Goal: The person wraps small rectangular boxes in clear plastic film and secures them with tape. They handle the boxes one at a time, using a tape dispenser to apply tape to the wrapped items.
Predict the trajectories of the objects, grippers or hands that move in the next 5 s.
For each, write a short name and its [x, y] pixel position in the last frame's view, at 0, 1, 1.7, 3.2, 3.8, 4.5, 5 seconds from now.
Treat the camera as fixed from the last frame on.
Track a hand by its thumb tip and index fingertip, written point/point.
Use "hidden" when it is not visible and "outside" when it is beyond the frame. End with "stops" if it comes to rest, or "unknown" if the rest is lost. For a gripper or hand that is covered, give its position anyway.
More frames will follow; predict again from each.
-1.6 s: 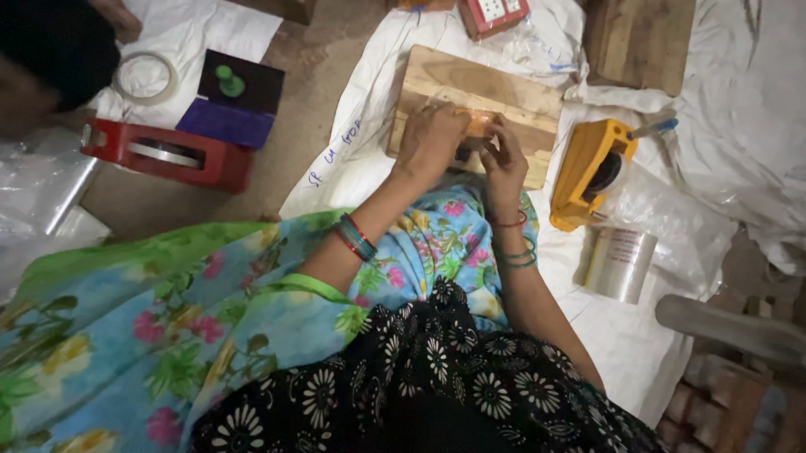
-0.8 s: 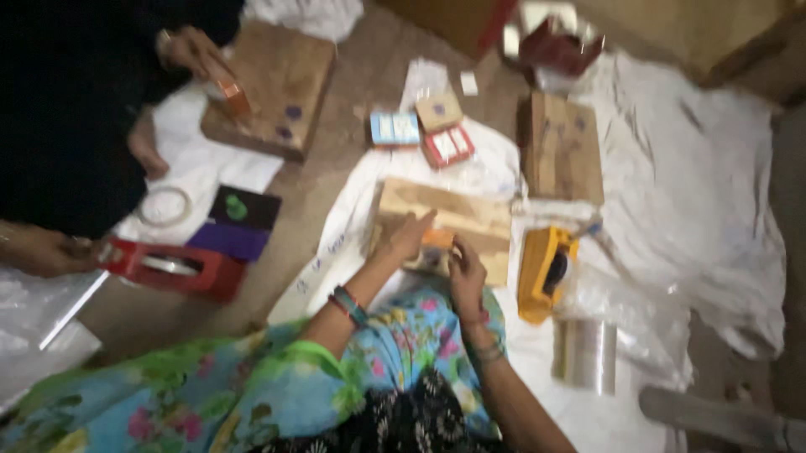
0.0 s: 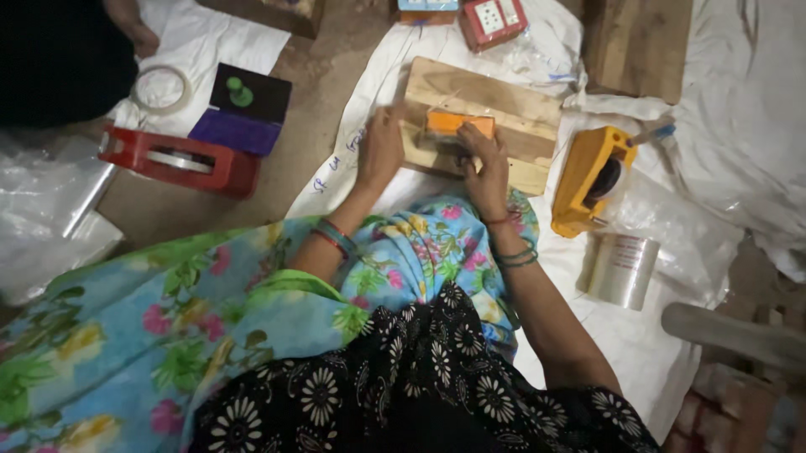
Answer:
small orange and purple box in clear film: [458, 125] [456, 135] [454, 136] [445, 152] [445, 148] [446, 147] [445, 156]
left hand: [400, 123]/[401, 101] [445, 140]/[450, 132] [443, 129]/[437, 130] [437, 156]/[430, 156] [438, 141]/[435, 130] [435, 158]/[441, 153] [441, 155]/[444, 145]
right hand: [466, 161]/[460, 133] [462, 137]/[461, 131] [465, 131]/[467, 121] [457, 159]/[458, 157] [465, 140]/[461, 132] [466, 175]/[458, 152] [453, 159]/[448, 141]

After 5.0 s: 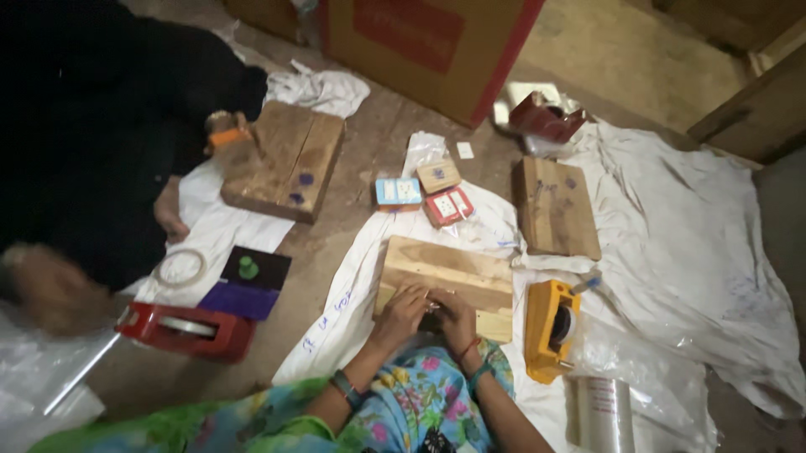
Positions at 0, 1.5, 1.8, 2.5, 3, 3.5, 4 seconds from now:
small orange and purple box in clear film: [431, 306] [432, 298] [434, 297] [434, 296] [433, 298] [439, 297] [442, 292]
right hand: [438, 309]/[432, 294] [444, 297]/[440, 301] [526, 323]/[522, 313] [571, 333]/[566, 333] [553, 371]/[551, 371] [458, 292]/[456, 293] [448, 306]/[462, 303]

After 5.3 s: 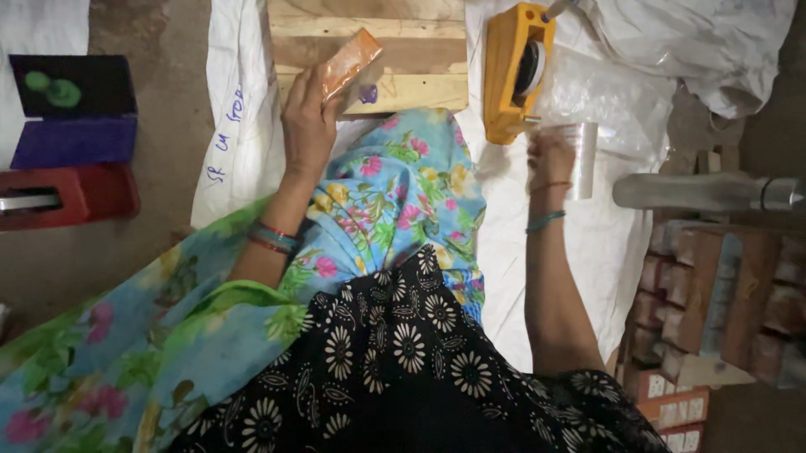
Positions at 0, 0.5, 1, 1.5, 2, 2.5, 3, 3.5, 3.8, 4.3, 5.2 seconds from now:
small orange and purple box in clear film: [346, 65] [346, 72] [353, 68] [359, 56] [345, 67] [324, 77] [316, 88] [337, 91] [336, 89] [338, 94] [335, 61]
left hand: [334, 103]/[320, 67] [344, 94]/[295, 56] [337, 95]/[325, 68] [339, 88]/[332, 56] [353, 88]/[332, 47] [307, 55]/[279, 49] [290, 62]/[287, 56] [328, 91]/[321, 78] [314, 81]/[321, 71] [313, 81]/[305, 43] [332, 47]/[305, 14]
right hand: [541, 133]/[539, 134] [470, 91]/[463, 93] [348, 79]/[368, 75] [362, 86]/[376, 79] [435, 98]/[442, 88] [563, 113]/[566, 109] [554, 118]/[552, 118] [496, 128]/[501, 132] [409, 60]/[407, 59] [332, 65]/[350, 49] [524, 107]/[525, 107]

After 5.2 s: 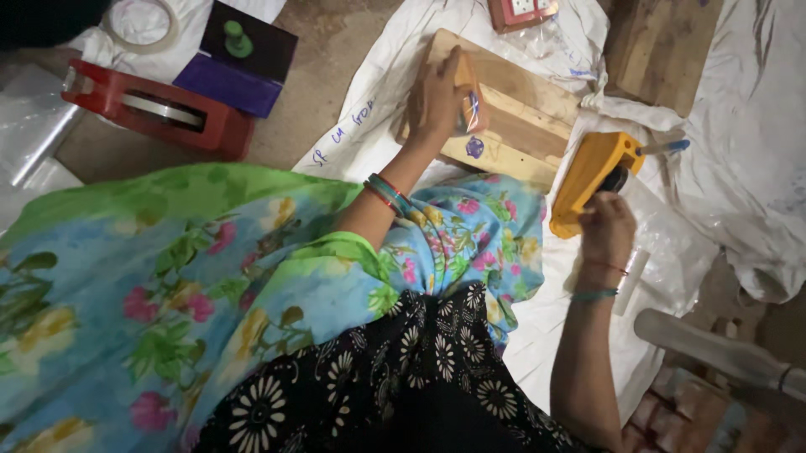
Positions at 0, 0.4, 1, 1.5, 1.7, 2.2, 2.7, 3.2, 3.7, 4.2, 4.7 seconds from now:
small orange and purple box in clear film: [466, 94] [471, 87] [467, 78] [472, 90] [459, 87] [466, 86] [457, 72] [463, 68] [456, 70] [481, 102] [482, 102]
left hand: [470, 83]/[461, 49] [482, 137]/[487, 84] [477, 123]/[486, 103] [476, 131]/[483, 95] [475, 126]/[475, 92] [470, 133]/[484, 86] [472, 114]/[480, 96] [475, 117]/[485, 98] [467, 115]/[470, 73] [458, 123]/[470, 93] [460, 123]/[467, 86]
right hand: [603, 195]/[603, 195] [613, 208]/[611, 203] [598, 231]/[597, 230] [586, 223]/[587, 221] [549, 220]/[547, 220] [496, 119]/[498, 115] [501, 136]/[515, 129] [480, 117]/[498, 112] [473, 132]/[482, 120] [613, 205]/[612, 203] [607, 230]/[608, 232]

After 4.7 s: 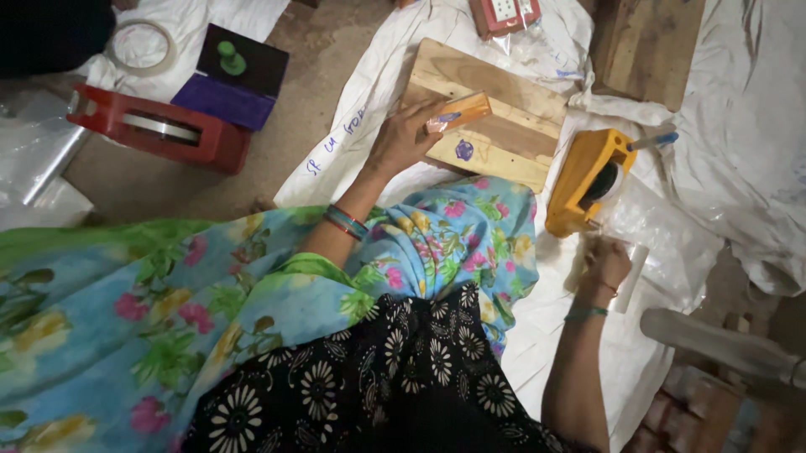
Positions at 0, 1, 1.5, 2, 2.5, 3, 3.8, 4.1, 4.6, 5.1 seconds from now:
left hand: [439, 135]/[443, 99] [437, 131]/[461, 107] [445, 125]/[460, 95] [430, 132]/[432, 103] [431, 132]/[435, 96] [430, 131]/[433, 97] [428, 132]/[430, 98] [436, 136]/[442, 99] [441, 136]/[449, 107] [446, 136]/[450, 99]
right hand: [601, 233]/[602, 235] [466, 120]/[483, 116] [460, 131]/[468, 132] [617, 202]/[624, 200] [607, 205]/[601, 208] [598, 231]/[599, 232] [546, 226]/[550, 231] [557, 184]/[553, 191] [456, 125]/[472, 125] [448, 139]/[460, 141]

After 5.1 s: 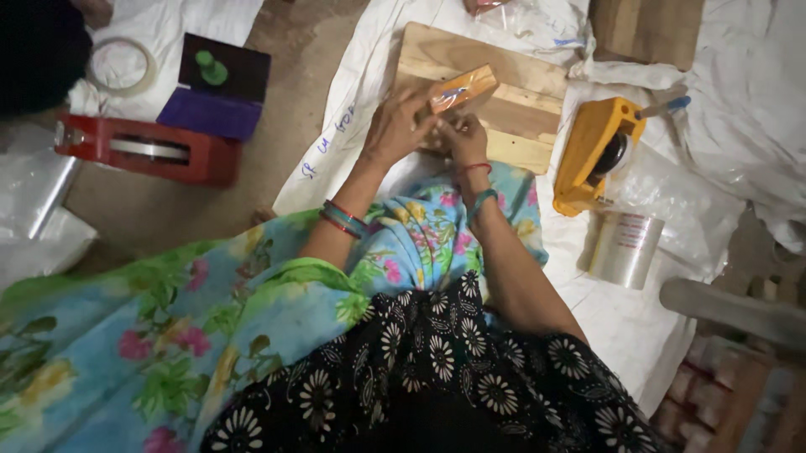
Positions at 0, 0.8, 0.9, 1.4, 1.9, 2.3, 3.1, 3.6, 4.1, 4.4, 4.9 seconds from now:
small orange and purple box in clear film: [462, 92] [441, 131] [427, 127] [476, 106] hidden hidden hidden hidden hidden hidden hidden
tape roll on black hub: [612, 154] [612, 154] [612, 154] [612, 154] [612, 154] [616, 142] [623, 121] [534, 188] [530, 181] [547, 165] [513, 157]
left hand: [436, 120]/[437, 80] [424, 112]/[421, 99] [424, 102]/[423, 96] [376, 75]/[353, 53] [360, 125]/[330, 89] [354, 136]/[323, 97] [343, 139]/[327, 98] [523, 180]/[522, 155] [524, 167]/[517, 156] [546, 144]/[555, 134] [501, 129]/[499, 118]
right hand: [440, 120]/[453, 121] [451, 140]/[452, 117] [444, 133]/[442, 111] [499, 96]/[488, 100] outside [560, 121]/[551, 112] [618, 137]/[627, 141] [544, 216]/[551, 197] [560, 189]/[562, 175] [591, 182]/[580, 144] [519, 193]/[524, 151]

